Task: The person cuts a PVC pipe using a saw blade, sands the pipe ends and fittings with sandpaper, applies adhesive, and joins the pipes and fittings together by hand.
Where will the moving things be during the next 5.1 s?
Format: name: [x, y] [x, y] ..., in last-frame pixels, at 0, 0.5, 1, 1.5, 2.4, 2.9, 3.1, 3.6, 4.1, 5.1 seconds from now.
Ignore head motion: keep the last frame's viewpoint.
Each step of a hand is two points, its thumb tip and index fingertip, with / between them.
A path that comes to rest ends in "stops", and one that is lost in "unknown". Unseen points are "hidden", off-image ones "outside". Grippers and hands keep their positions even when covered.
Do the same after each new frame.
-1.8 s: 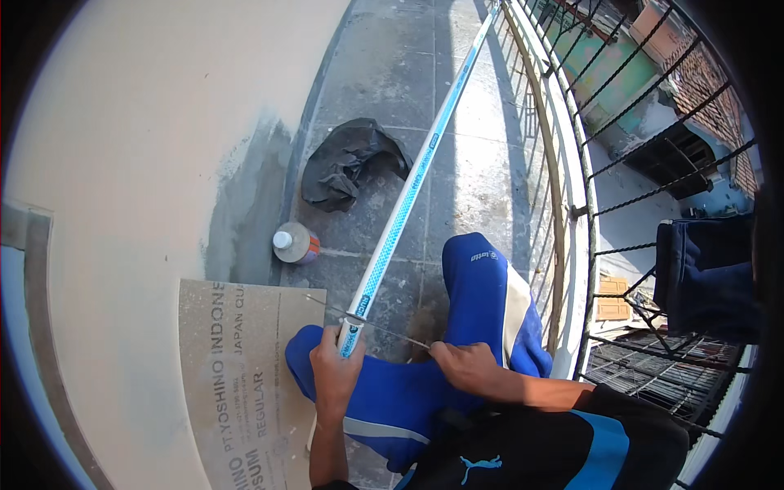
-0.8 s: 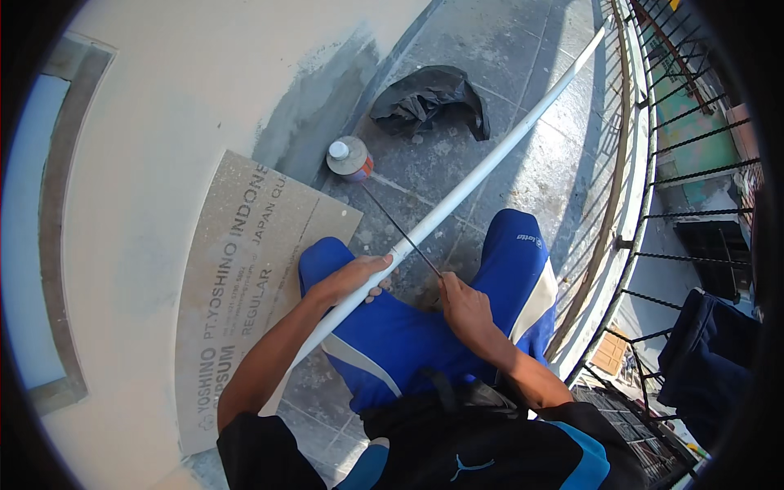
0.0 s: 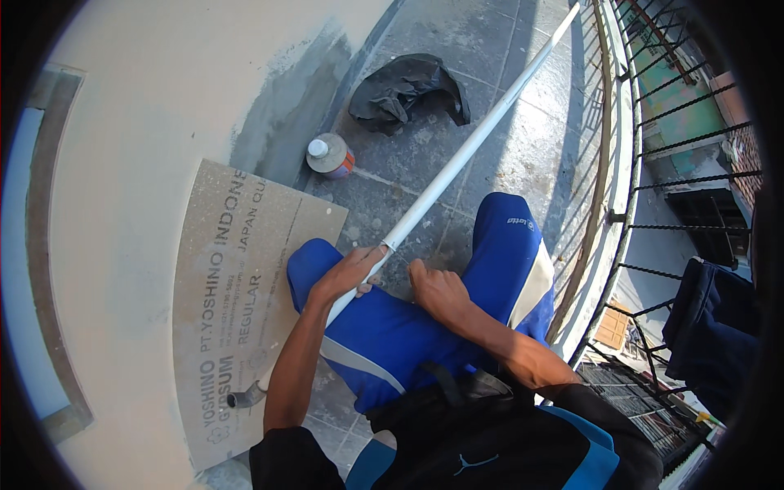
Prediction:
long white PVC pipe: [473, 145] [506, 123] [498, 129] [509, 200] stops
short white PVC pipe piece: hidden hidden hidden [339, 304] [297, 251] [359, 273] [345, 260] [397, 290] [399, 349] [394, 324]
orange and blue hacksaw blade: [396, 252] [414, 274] [401, 262] [391, 229] [526, 230] [523, 242] stops
red sandpaper with blue-white backing: hidden hidden hidden hidden [428, 298] [414, 324] [430, 333] [473, 320] [446, 329] [435, 292]
gray elbow fitting with pipe stub: [245, 397] [249, 395] [254, 393] [259, 390] [362, 284] [423, 299] [411, 297] hidden hidden hidden
left hand: [386, 248]/[385, 268] [389, 255]/[387, 272] [385, 253]/[384, 270] [385, 246]/[388, 271] [228, 179]/[247, 170] [301, 242]/[289, 217] [347, 246]/[349, 245] [416, 286]/[401, 281] [429, 344]/[417, 344] [417, 319]/[405, 311]
right hand: [416, 276]/[421, 275] [423, 296]/[427, 290] [420, 290]/[422, 283] [429, 274]/[438, 273] [532, 241]/[540, 228] [416, 316]/[430, 297] [428, 322]/[435, 312] [453, 288]/[452, 278] [444, 345]/[433, 319] [438, 320]/[427, 294]

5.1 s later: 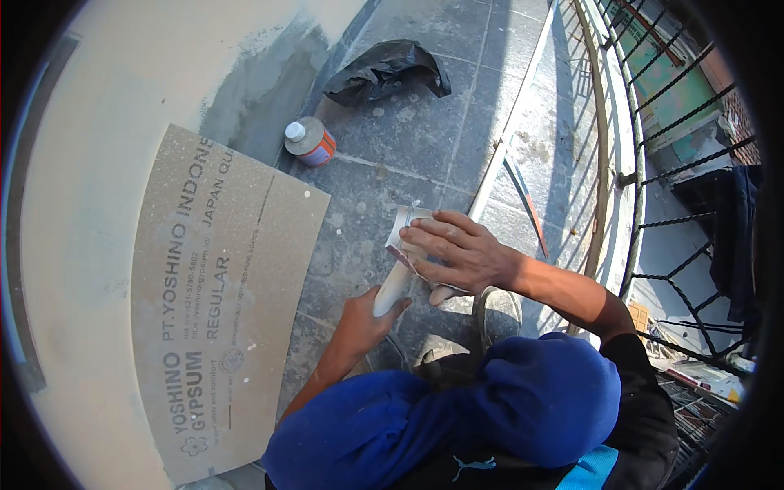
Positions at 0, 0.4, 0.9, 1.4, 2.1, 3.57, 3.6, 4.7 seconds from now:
short white PVC pipe piece: [377, 309] [361, 319] [228, 311] [266, 329] [242, 339] [332, 309] stops
red sandpaper with blue-white backing: [410, 239] [418, 260] [443, 262] [398, 300] [398, 300] [404, 285] [401, 284] [392, 293]
gray elbow fitting with pipe stub: hidden hidden [338, 338] [412, 336] [456, 271] [338, 321] [339, 321] [382, 312]
left hand: [407, 303]/[393, 296] [406, 299]/[390, 293] [193, 265]/[215, 285] [167, 309]/[193, 325] [225, 322]/[247, 329] [319, 308]/[344, 298] [319, 308]/[344, 298] [372, 298]/[375, 287]
right hand: [426, 293]/[409, 258] [403, 279]/[421, 251] [435, 275]/[442, 240] [410, 348]/[390, 349] [441, 283]/[441, 260] [426, 276]/[413, 258] [427, 272]/[415, 250] [411, 303]/[388, 284]

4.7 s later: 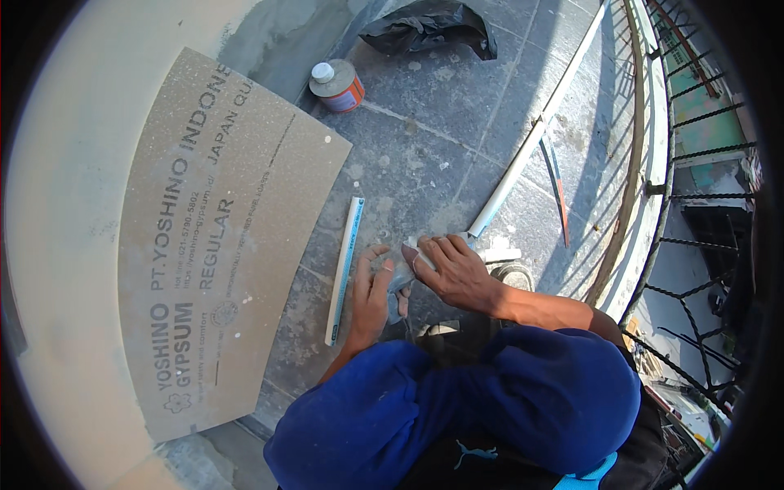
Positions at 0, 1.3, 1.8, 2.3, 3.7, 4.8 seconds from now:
red sandpaper with blue-white backing: [414, 258] [438, 290] [457, 249] [447, 275] [440, 287] [452, 310]
gray elbow fitting with pipe stub: [397, 277] [398, 300] [412, 293] [417, 299] [411, 289] [443, 294]
left hand: [389, 261]/[392, 249] [405, 295]/[388, 250] [404, 282]/[404, 256] [420, 288]/[413, 259] [408, 270]/[402, 243] [439, 281]/[432, 256]
right hand: [428, 271]/[407, 248] [440, 320]/[425, 268] [462, 258]/[445, 239] [467, 324]/[440, 287] [435, 329]/[420, 265] [448, 299]/[444, 270]

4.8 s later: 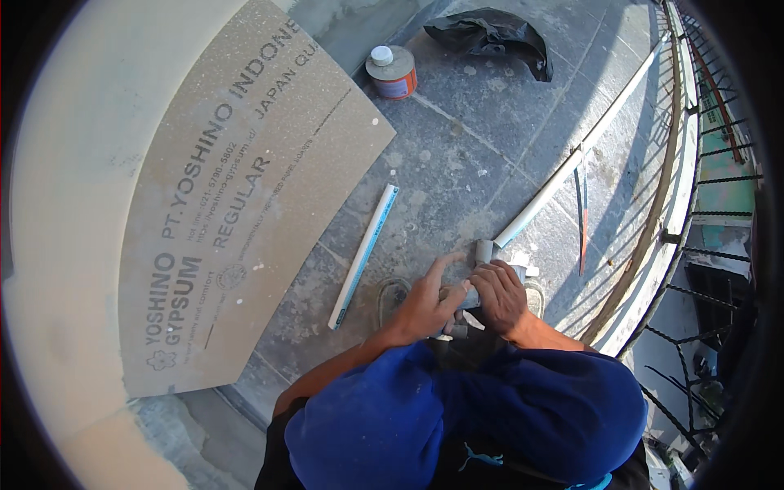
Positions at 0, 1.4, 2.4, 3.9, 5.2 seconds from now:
red sandpaper with blue-white backing: [479, 312] [434, 306] stops
gray elbow fitting with pipe stub: [463, 296] [331, 291] [420, 270] [445, 240] [455, 268]
left hand: [463, 283]/[459, 257] [319, 286]/[320, 253] [407, 252]/[425, 255] [433, 252]/[421, 230] [435, 291]/[424, 272]
right hand: [465, 303]/[467, 272] [471, 323]/[490, 318] [439, 240]/[446, 255] [471, 243]/[468, 247] [474, 278]/[472, 260]

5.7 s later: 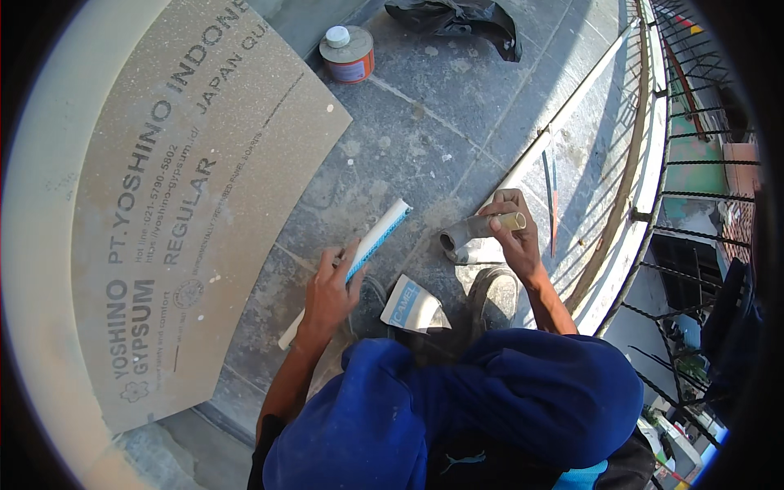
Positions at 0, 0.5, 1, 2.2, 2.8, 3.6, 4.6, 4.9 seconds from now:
short white PVC pipe piece: [345, 272] [378, 297] [374, 305] [390, 323] [399, 323] [402, 322] [364, 312] [346, 256]
gray elbow fitting with pipe stub: [463, 233] [477, 230] [481, 237] [476, 244] [470, 260] [477, 245] [564, 207] [524, 214]
left hand: [362, 268]/[353, 240] [403, 298]/[401, 264] [413, 302]/[411, 268] [435, 289]/[428, 316] [442, 308]/[417, 307] [457, 286]/[441, 299] [401, 269]/[401, 294] [373, 242]/[363, 230]
right hand: [487, 223]/[483, 214] [484, 198]/[485, 210] [488, 204]/[488, 218] [452, 209]/[451, 213] [446, 219]/[447, 225] [454, 207]/[460, 220] [575, 165]/[572, 175] [539, 171]/[526, 187]

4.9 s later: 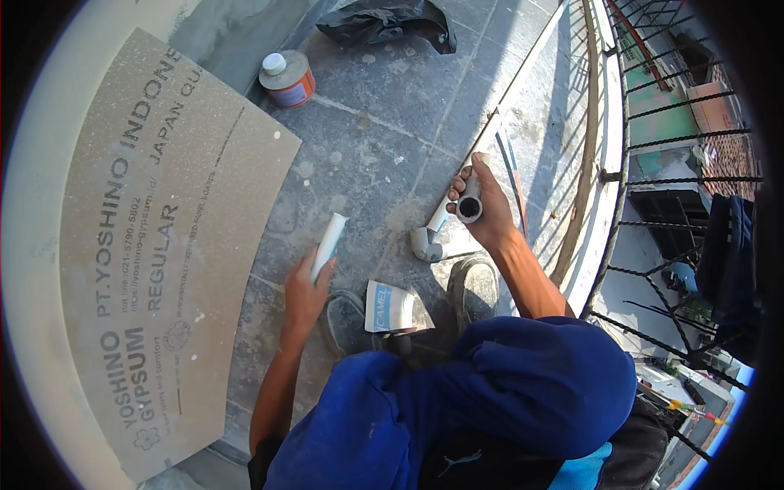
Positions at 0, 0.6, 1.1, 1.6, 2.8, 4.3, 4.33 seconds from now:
short white PVC pipe piece: [311, 282] [296, 292] stops
gray elbow fitting with pipe stub: [470, 202] [456, 238] [450, 244] [410, 263] [422, 279] [350, 309] [353, 309]
left hand: [334, 263]/[324, 253] [357, 265]/[342, 245] [428, 297]/[437, 289] [418, 293]/[415, 283] [435, 306]/[425, 291] [304, 287]/[336, 290] [312, 287]/[344, 292]
right hand: [476, 156]/[466, 175] [473, 174]/[453, 200] [472, 187]/[450, 212] [413, 212]/[392, 240] [414, 213]/[387, 254] [374, 309]/[370, 295] [377, 308]/[375, 297]

